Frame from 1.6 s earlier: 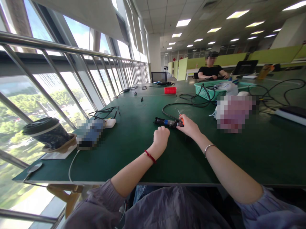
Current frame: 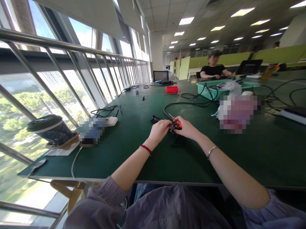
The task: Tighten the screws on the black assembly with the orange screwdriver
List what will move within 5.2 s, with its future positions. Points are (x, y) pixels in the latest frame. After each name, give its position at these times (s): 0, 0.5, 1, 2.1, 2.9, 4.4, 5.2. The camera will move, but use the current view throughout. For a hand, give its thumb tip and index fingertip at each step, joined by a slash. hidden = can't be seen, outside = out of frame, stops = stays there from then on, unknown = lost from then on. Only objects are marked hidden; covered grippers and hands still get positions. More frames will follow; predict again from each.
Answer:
orange screwdriver: (177, 123) (177, 122) (177, 122) (177, 122) (177, 122) (187, 115) (187, 116)
left hand: (168, 126)/(172, 126) (170, 126)/(174, 126) (173, 129)/(176, 128) (172, 128)/(176, 129) (174, 129)/(176, 130) (171, 131)/(167, 123) (171, 131)/(167, 123)
right hand: (175, 131)/(174, 122) (178, 129)/(174, 122) (178, 129)/(173, 122) (178, 129)/(173, 122) (178, 129)/(173, 122) (186, 111)/(189, 113) (184, 112)/(188, 114)

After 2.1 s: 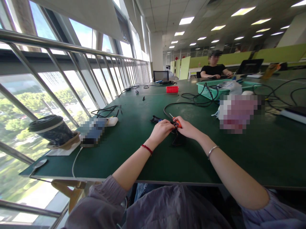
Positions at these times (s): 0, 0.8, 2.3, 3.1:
orange screwdriver: (177, 122) (177, 122) (187, 115) (187, 116)
left hand: (172, 128)/(175, 129) (174, 129)/(176, 130) (171, 131)/(167, 123) (171, 131)/(167, 123)
right hand: (177, 129)/(173, 122) (178, 129)/(173, 122) (185, 111)/(189, 113) (184, 112)/(188, 114)

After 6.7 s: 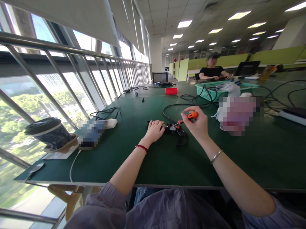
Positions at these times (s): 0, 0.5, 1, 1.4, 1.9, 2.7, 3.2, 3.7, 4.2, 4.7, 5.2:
left hand: (163, 127)/(165, 123) (164, 128)/(165, 123) (164, 128)/(165, 124) (164, 128)/(165, 124) (164, 128)/(165, 124) (165, 129)/(165, 124) (162, 129)/(165, 123) (162, 131)/(165, 122) (164, 132)/(165, 122) (164, 131)/(166, 123) (167, 133)/(166, 123)

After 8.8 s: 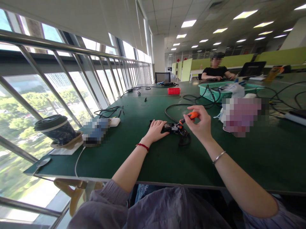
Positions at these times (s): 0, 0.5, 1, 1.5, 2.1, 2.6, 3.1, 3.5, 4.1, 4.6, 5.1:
left hand: (169, 132)/(167, 123) (169, 133)/(167, 122) (169, 132)/(167, 123) (169, 132)/(168, 123) (169, 132)/(167, 123) (169, 133)/(167, 122) (170, 132)/(167, 122) (169, 133)/(167, 123) (167, 132)/(168, 123) (161, 130)/(166, 119) (160, 127)/(167, 125)

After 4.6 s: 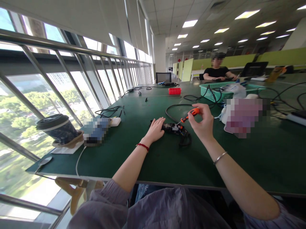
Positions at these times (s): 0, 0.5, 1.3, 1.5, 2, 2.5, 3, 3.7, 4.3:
left hand: (162, 130)/(166, 119) (161, 127)/(168, 125) (168, 130)/(169, 121) (169, 130)/(169, 122) (169, 131)/(169, 123) (167, 132)/(168, 122) stops

